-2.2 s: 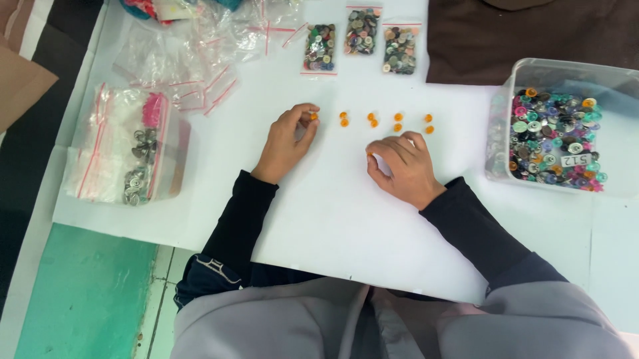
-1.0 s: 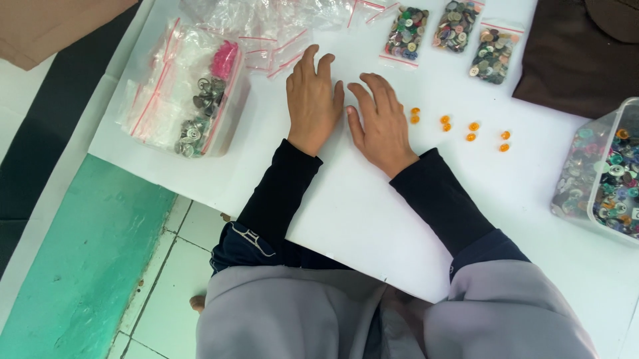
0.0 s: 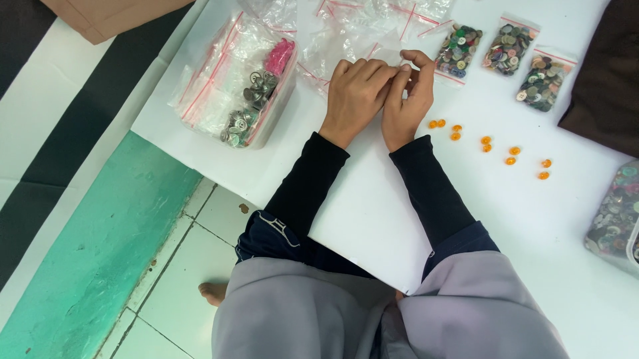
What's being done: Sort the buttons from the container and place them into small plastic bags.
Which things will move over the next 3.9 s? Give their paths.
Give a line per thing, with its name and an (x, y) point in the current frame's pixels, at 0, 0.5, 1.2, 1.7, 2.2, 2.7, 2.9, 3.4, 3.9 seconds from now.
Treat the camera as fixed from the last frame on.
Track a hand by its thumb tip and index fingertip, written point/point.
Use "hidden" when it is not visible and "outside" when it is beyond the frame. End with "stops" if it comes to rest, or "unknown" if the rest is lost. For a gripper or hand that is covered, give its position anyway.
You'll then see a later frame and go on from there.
small clear zip bag: (387, 60) (421, 102) (463, 166) (465, 161) (444, 172) (449, 162) (444, 162) stops
left hand: (395, 71)/(395, 75) (439, 130)/(451, 110) (460, 156)/(455, 152) (456, 154)/(443, 151) (460, 153)/(463, 151) (456, 146)/(456, 143) (455, 149)/(451, 144) (460, 153)/(459, 142) (454, 139)/(465, 151)
right hand: (409, 68)/(404, 57) (450, 117)/(430, 100) (491, 150)/(491, 139) (506, 138)/(501, 139) (474, 145)/(472, 149) (481, 149)/(485, 139) (478, 151)/(483, 143) (487, 147)/(477, 149) (488, 152)/(477, 153)

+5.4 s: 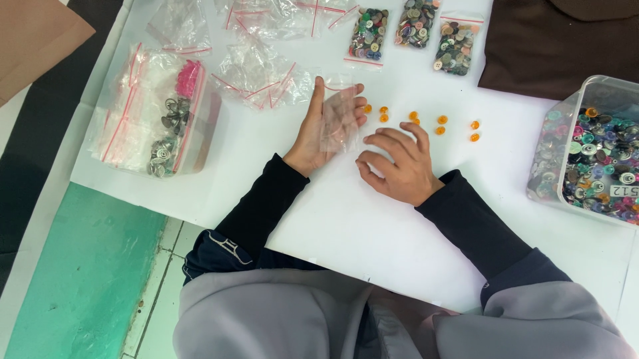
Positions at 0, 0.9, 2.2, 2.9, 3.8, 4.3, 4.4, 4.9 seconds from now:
small clear zip bag: (337, 120) (334, 119) (340, 122) (358, 142) (401, 122) stops
orange button: (367, 108) hidden (348, 147) hidden hidden hidden hidden hidden
orange button: (442, 120) (442, 120) (442, 120) (442, 120) (442, 120) (442, 120) (442, 120) (450, 98)
orange button: (440, 131) (440, 131) (440, 131) (440, 131) (440, 131) (440, 131) (440, 131) (457, 101)
orange button: (474, 125) (474, 125) (474, 125) hidden (455, 82) hidden hidden hidden
left hand: (315, 78)/(362, 87) (318, 77)/(364, 87) (323, 82)/(370, 94) (355, 108)/(390, 128) (401, 89)/(436, 108) (399, 87)/(438, 109) (393, 80)/(435, 103) (397, 83)/(435, 102)
right hand: (362, 156)/(362, 156) (372, 118)/(366, 114) (388, 117)/(380, 117) (397, 115)/(387, 104) (454, 90)/(453, 78) (455, 98)/(458, 91) (449, 115)/(456, 96) (451, 102)/(450, 97)

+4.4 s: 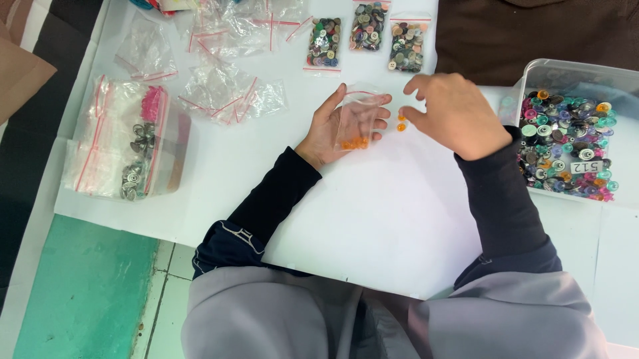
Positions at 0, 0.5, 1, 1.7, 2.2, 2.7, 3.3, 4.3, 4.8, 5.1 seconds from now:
small clear zip bag: (356, 121) (359, 120) (365, 131) (362, 123) (362, 125) (359, 106) (377, 87) (384, 84) stops
orange button: (401, 117) (401, 94) hidden hidden hidden hidden hidden hidden hidden hidden
orange button: (400, 127) (407, 97) hidden hidden hidden hidden hidden hidden hidden hidden
left hand: (344, 83)/(390, 100) (348, 85)/(390, 99) (361, 100)/(394, 119) (351, 88)/(393, 105) (351, 91)/(388, 106) (327, 77)/(375, 80) (368, 106)/(369, 100) (378, 121)/(372, 117) stops
right hand: (404, 111)/(409, 91) (403, 98)/(401, 94) (387, 104)/(388, 94) (413, 94)/(413, 92) (384, 94)/(386, 87) (357, 120)/(355, 120) (379, 94)/(373, 91) (379, 110)/(376, 96) stops

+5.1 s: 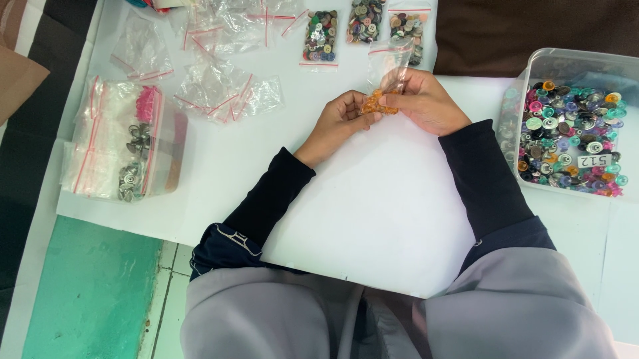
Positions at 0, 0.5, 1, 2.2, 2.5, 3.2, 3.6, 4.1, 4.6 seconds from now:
small clear zip bag: (386, 78) (384, 78) (385, 79) (376, 78) (373, 76) (370, 82) (374, 81) (375, 79) (385, 84)
left hand: (380, 118)/(373, 110) (373, 107)/(364, 111) (374, 107)/(367, 111) (365, 98)/(364, 98) (376, 112)/(371, 96) (378, 114)/(368, 106) (378, 111)/(368, 104) (373, 105)/(371, 105) (376, 107)/(377, 103)

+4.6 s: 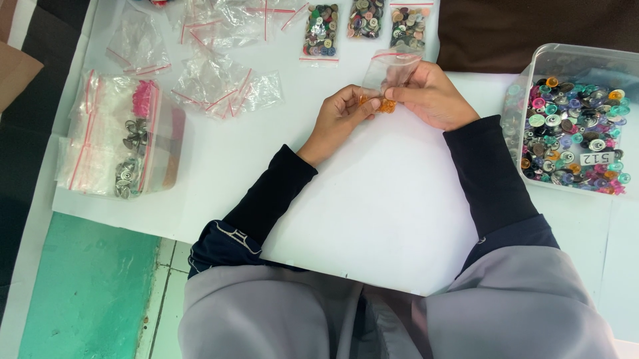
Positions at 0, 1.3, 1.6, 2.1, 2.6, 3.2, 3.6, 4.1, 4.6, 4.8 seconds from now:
small clear zip bag: (386, 80) (382, 75) (386, 77) (386, 77) (378, 90) (377, 111) (372, 110) (371, 111) (372, 116) (375, 120)
left hand: (377, 104)/(378, 100) (366, 92)/(368, 98) (368, 95)/(373, 92) (368, 94)/(375, 94) (367, 102)/(368, 92) (361, 91)/(361, 92) (356, 87)/(352, 97) (358, 87)/(354, 95) (362, 92)/(354, 101) (367, 96)/(359, 104)
right hand: (384, 93)/(387, 88) (387, 90)/(384, 76) (384, 91)/(383, 84) (378, 94)/(377, 95) (377, 102)/(375, 97) (378, 92)/(382, 88) (384, 84)/(388, 87) (382, 86)/(385, 87) (381, 91)/(384, 94) (376, 96)/(381, 95)

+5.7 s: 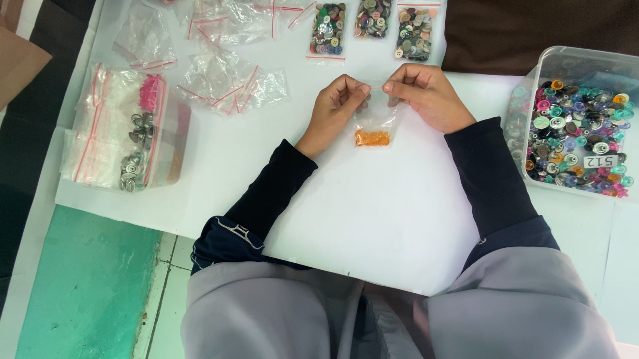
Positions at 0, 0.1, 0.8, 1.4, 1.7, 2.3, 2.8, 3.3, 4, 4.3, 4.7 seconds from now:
small clear zip bag: (375, 115) (375, 111) (372, 109) (367, 92) (356, 81) (171, 104) (129, 132) (124, 141) (123, 131) stops
left hand: (368, 90)/(364, 98) (362, 83)/(359, 93) (357, 78)/(349, 96) (355, 80)/(363, 85) (347, 99)/(344, 101) (134, 140)/(93, 141) (89, 159)/(81, 154) (105, 166)/(106, 159) (269, 134)/(265, 126) (321, 132)/(318, 123) (397, 133)/(397, 112)
right hand: (385, 88)/(386, 92) (389, 83)/(392, 88) (388, 86)/(403, 94) (373, 92)/(371, 93) (353, 110)/(352, 107) (167, 122)/(172, 100) (118, 138)/(114, 136) (114, 154)/(111, 150) (276, 132)/(273, 123) (326, 134)/(324, 122) (405, 133)/(405, 113)

